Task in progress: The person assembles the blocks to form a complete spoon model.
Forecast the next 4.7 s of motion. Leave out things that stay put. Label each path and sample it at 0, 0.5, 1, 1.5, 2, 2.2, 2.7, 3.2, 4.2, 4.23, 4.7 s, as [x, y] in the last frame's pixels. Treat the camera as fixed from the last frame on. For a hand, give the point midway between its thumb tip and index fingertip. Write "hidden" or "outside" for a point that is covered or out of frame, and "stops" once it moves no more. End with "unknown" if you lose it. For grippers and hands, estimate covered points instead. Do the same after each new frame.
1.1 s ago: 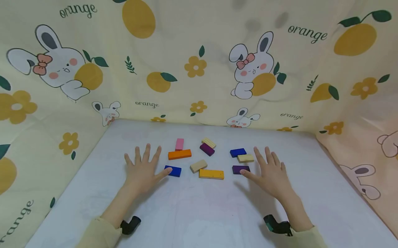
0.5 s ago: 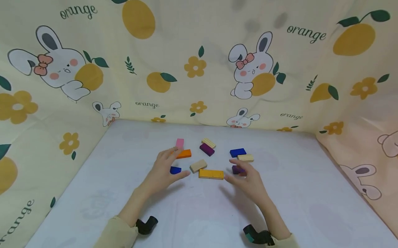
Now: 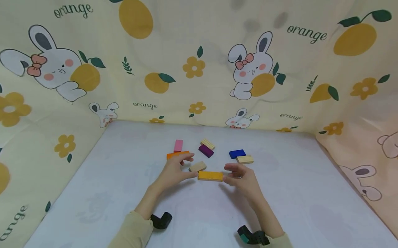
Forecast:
long yellow block: [210, 176] [210, 176] [211, 176] [211, 177] [212, 181] [209, 183] [206, 185] stops
right hand: [227, 172] [226, 173] [225, 175] [225, 177] [224, 185] [219, 188] [214, 185] stops

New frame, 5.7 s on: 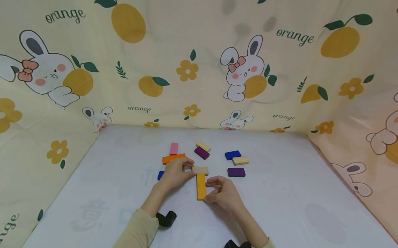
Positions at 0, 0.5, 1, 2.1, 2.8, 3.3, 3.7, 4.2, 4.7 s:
purple block: [236, 172] [236, 172] [236, 172] [232, 172] [235, 172] [231, 177] [229, 177] [227, 178] [226, 179]
left hand: [199, 168] [198, 168] [207, 173] stops
right hand: [209, 189] [208, 189] [209, 190] [234, 171] [239, 169] [236, 177] [236, 176] [232, 177] [231, 178]

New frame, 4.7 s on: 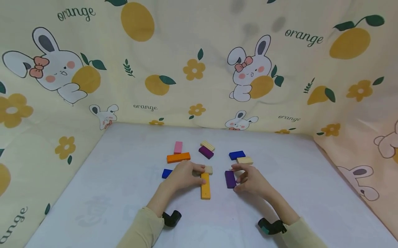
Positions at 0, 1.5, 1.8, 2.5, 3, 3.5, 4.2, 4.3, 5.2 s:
purple block: [231, 179] [213, 210] [210, 209] [207, 209] stops
right hand: [235, 178] [218, 206] [215, 206] [212, 205] [211, 205] [211, 205] [244, 165] [247, 163] [247, 162]

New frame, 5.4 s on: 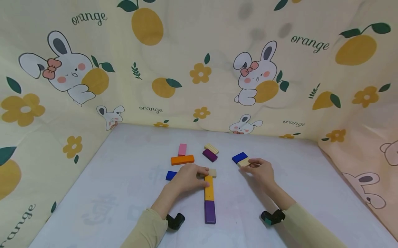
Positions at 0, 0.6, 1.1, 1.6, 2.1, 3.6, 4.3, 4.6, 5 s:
natural wood block: [245, 163] [245, 163] [248, 165] [244, 172] [230, 205] [215, 236] [212, 235] stops
right hand: [248, 164] [249, 164] [252, 165] [248, 172] [235, 204] [220, 231] [217, 231] stops

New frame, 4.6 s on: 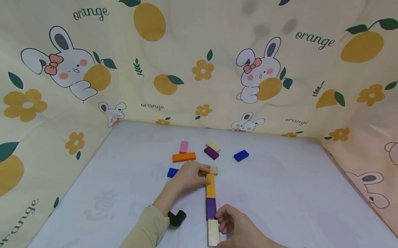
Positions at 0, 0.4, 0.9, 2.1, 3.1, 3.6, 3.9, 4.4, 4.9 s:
right hand: [218, 230] [219, 232] [219, 232] [218, 232] [222, 215] [220, 218] [219, 218] [217, 222] [216, 220]

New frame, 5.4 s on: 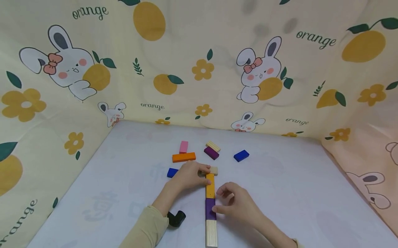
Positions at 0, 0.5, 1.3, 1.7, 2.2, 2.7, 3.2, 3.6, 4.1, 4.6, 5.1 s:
long orange block: [184, 157] [184, 157] [184, 157] [184, 157] [184, 157] [184, 157] [186, 157] [190, 158] [203, 160] [210, 164] [210, 164]
left hand: [215, 177] [216, 176] [216, 175] [195, 159] [178, 156] [180, 158] [183, 159] [188, 158] [199, 159] [206, 163] [206, 163]
right hand: [218, 202] [216, 194] [215, 196] stops

